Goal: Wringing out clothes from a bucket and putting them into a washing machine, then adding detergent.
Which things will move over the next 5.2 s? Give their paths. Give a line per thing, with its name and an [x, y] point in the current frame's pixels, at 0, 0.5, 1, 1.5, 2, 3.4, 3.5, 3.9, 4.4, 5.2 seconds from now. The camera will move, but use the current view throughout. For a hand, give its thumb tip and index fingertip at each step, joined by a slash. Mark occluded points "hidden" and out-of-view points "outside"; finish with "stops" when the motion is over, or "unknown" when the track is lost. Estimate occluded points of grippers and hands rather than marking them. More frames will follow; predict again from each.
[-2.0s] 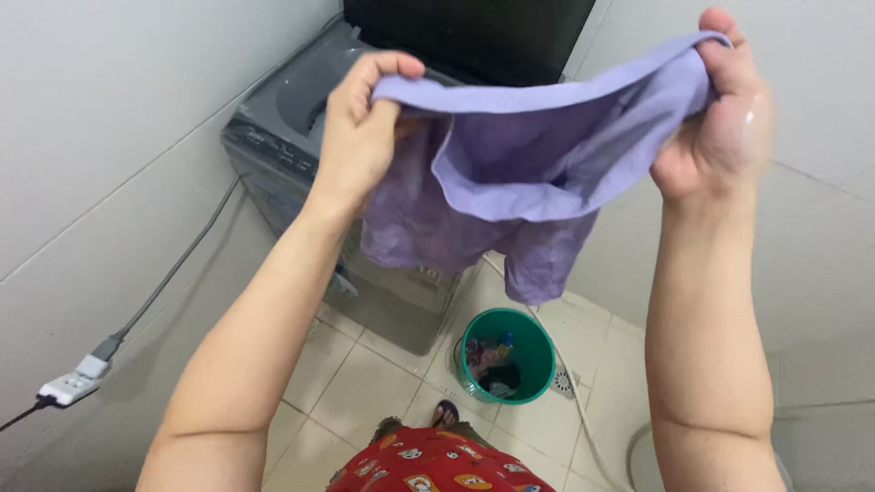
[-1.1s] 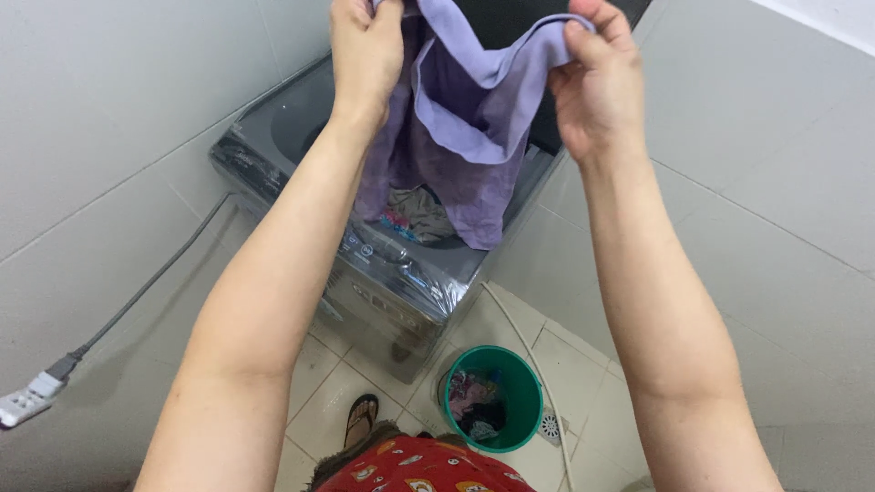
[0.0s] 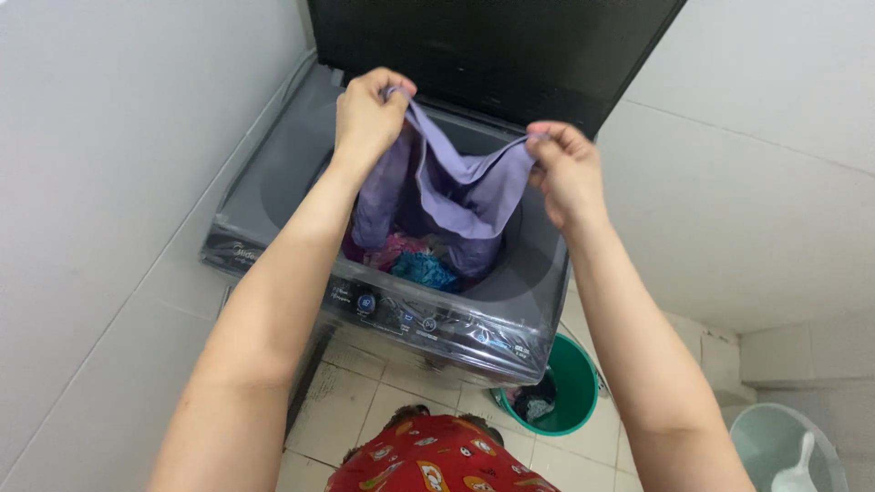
lavender shorts: [440, 198] [434, 238] [441, 264] [441, 264] [441, 264] [441, 264] [441, 264] [441, 264] hidden hidden
left hand: [399, 92]/[408, 87] [409, 176]/[416, 168] [434, 196]/[449, 180] [473, 233]/[482, 209] [561, 281]/[567, 258] [568, 437]/[568, 423] [562, 433]/[561, 418] [549, 412]/[549, 399] [540, 392]/[541, 383] [531, 384]/[533, 379]
right hand: [533, 138]/[533, 128] [497, 229]/[493, 220] [521, 230]/[514, 224] [556, 260]/[548, 254] [621, 309]/[608, 302] [614, 414]/[608, 410] [608, 413]/[602, 409] [592, 405]/[585, 403] [566, 402]/[562, 402] [534, 416]/[534, 400]

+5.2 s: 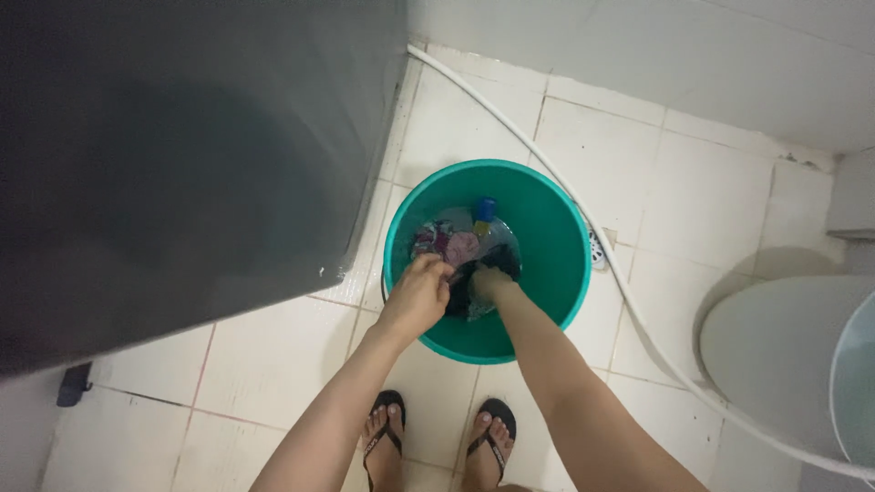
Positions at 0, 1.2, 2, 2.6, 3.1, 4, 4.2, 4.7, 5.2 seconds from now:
pink garment: [462, 247] [462, 247] [464, 253] [445, 284] [433, 287] [395, 300] [386, 321] [342, 308] [362, 299]
dark gray garment: [472, 283] [477, 289] [476, 293] [463, 294] [473, 341] [493, 386] [511, 427] [491, 360] [512, 388]
left hand: [442, 284]/[447, 271] [443, 294]/[445, 280] [447, 300]/[449, 282] [436, 335]/[435, 315] [503, 376]/[445, 287] [478, 359]/[475, 350] [493, 391]/[487, 374] [454, 422]/[494, 411] outside
right hand: [479, 294]/[482, 270] [481, 264]/[482, 263] [481, 265]/[483, 249] [453, 286]/[476, 284] [465, 327]/[475, 314] [606, 387]/[580, 353] [588, 398]/[553, 369] [565, 336]/[534, 344] [524, 358]/[525, 373]

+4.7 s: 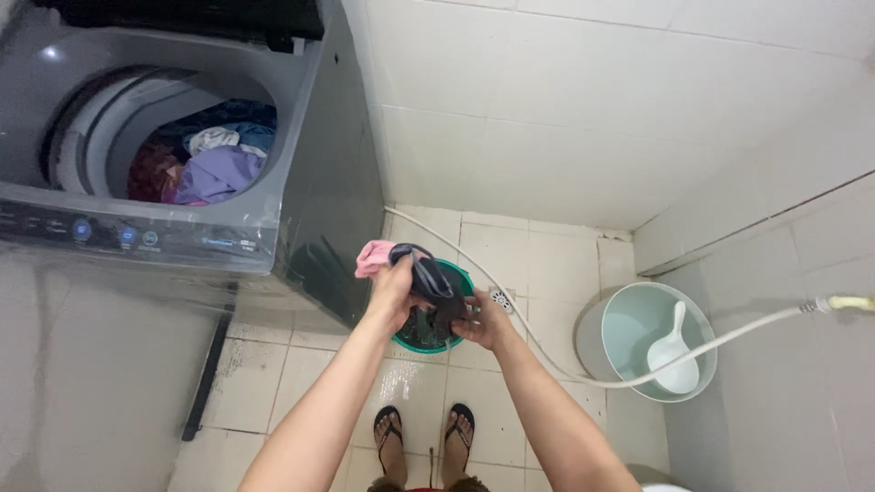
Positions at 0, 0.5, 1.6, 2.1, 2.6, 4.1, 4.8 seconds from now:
pink garment: [375, 257] [386, 225] [397, 249] [387, 239] [380, 241] hidden hidden
dark gray garment: [435, 287] [442, 289] [432, 265] [446, 267] [441, 265] [436, 261] [433, 267]
left hand: [412, 256]/[424, 260] [432, 242]/[436, 246] [445, 264]/[430, 248] [436, 245]/[437, 240] [415, 232]/[401, 238] [409, 227]/[418, 232] [425, 233]/[436, 245]
right hand: [475, 291]/[463, 301] [461, 314]/[462, 320] [429, 241]/[425, 246] [454, 255]/[436, 268] [466, 253]/[437, 247] [457, 236]/[436, 241] [442, 240]/[446, 248]

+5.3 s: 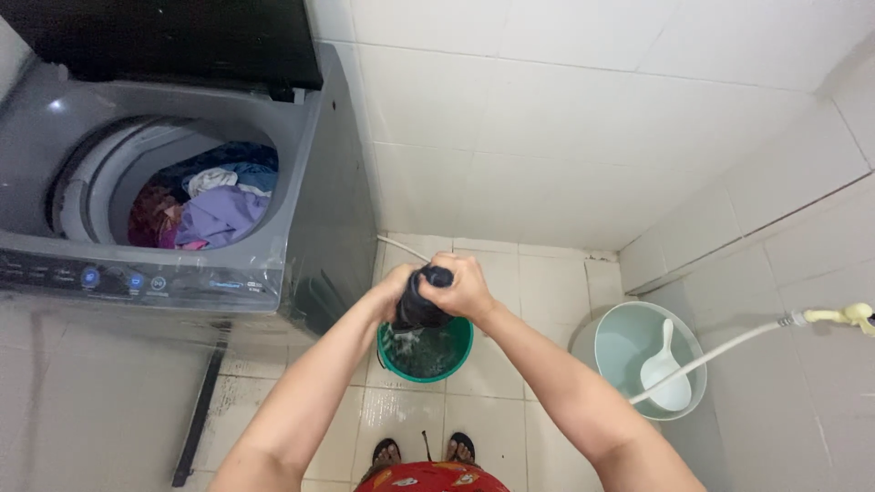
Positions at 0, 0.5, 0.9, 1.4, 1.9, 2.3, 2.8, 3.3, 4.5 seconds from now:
pink garment: hidden hidden [417, 246] [406, 261] [377, 250] [388, 243] [230, 189] [118, 135] [145, 247]
dark gray garment: [421, 297] [420, 272] [434, 274] [437, 282] [420, 273] [424, 263] [431, 266] [403, 217] [306, 143]
left hand: [426, 270]/[435, 283] [397, 240]/[410, 249] [395, 241]/[407, 242] [381, 278]/[388, 251] [369, 262]/[358, 203] [343, 226]/[357, 200] [156, 163]/[135, 125] [86, 116]/[66, 91] [169, 141]/[168, 136]
right hand: [421, 280]/[435, 279] [412, 288]/[431, 242] [429, 281]/[437, 250] [435, 273]/[413, 260] [419, 245]/[390, 237] [438, 222]/[401, 218] [426, 212]/[397, 226] [387, 139]/[323, 152] [260, 83]/[255, 65]

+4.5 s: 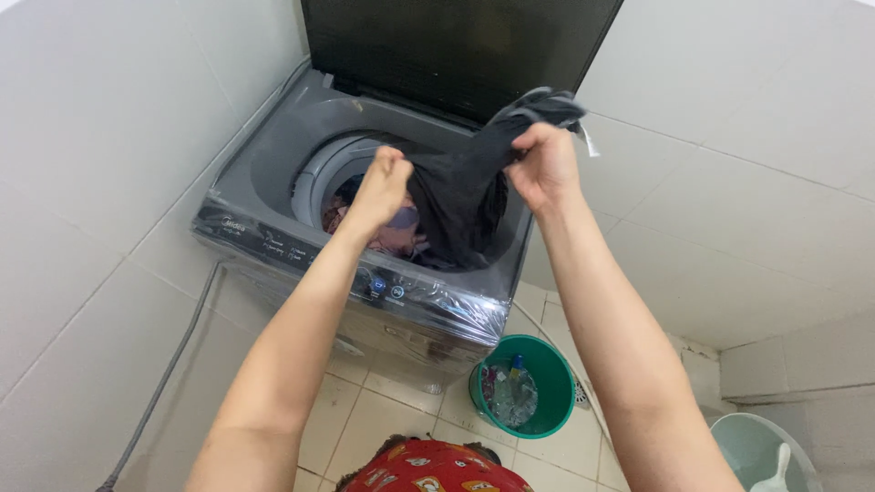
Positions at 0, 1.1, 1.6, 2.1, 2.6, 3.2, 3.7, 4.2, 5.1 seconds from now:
dark gray garment: [468, 189] [420, 200] [436, 199] [444, 168] [419, 192] [424, 269] stops
left hand: [411, 165]/[405, 161] [393, 130]/[393, 127] [379, 115]/[376, 121] [450, 185]/[421, 145] [362, 140]/[360, 131] [405, 185]/[393, 157] [469, 234]/[465, 212] [565, 333]/[566, 315] [560, 423]/[556, 411]
right hand: [523, 138]/[522, 125] [468, 195]/[474, 190] [483, 157]/[486, 148] [465, 96]/[461, 72] [448, 119]/[450, 133] [486, 165]/[475, 179] [556, 238]/[537, 246] [611, 328]/[593, 334] [605, 401]/[597, 411]

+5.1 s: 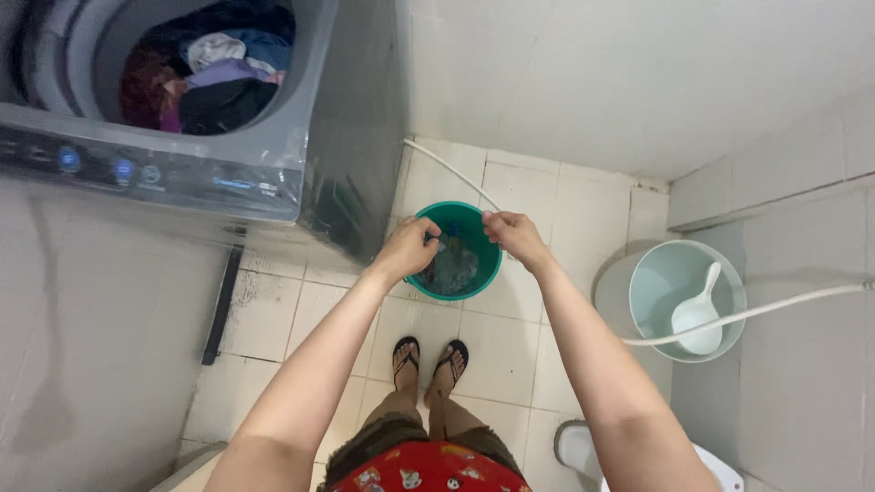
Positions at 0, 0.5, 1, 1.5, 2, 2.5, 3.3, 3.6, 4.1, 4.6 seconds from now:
magenta and gray patterned garment: [425, 273] [425, 273] [425, 273] [425, 273] [425, 273] [425, 273] [444, 279] [450, 286] [446, 255] [458, 249]
left hand: [436, 243]/[434, 232] [428, 247]/[428, 240] [427, 242]/[426, 235] [432, 227]/[432, 221] [437, 219]/[437, 212] [438, 219]/[438, 212] [437, 221]/[437, 215] [439, 226]/[438, 221] [436, 249]/[433, 239] [456, 257]/[438, 215]
right hand: [485, 213]/[483, 226] [485, 224]/[487, 237] [477, 240]/[480, 247] [458, 252]/[456, 252] [440, 265]/[442, 259] [434, 257]/[432, 244] [453, 251]/[453, 249] [445, 261]/[450, 252] [448, 236]/[456, 238] [467, 215]/[473, 209]

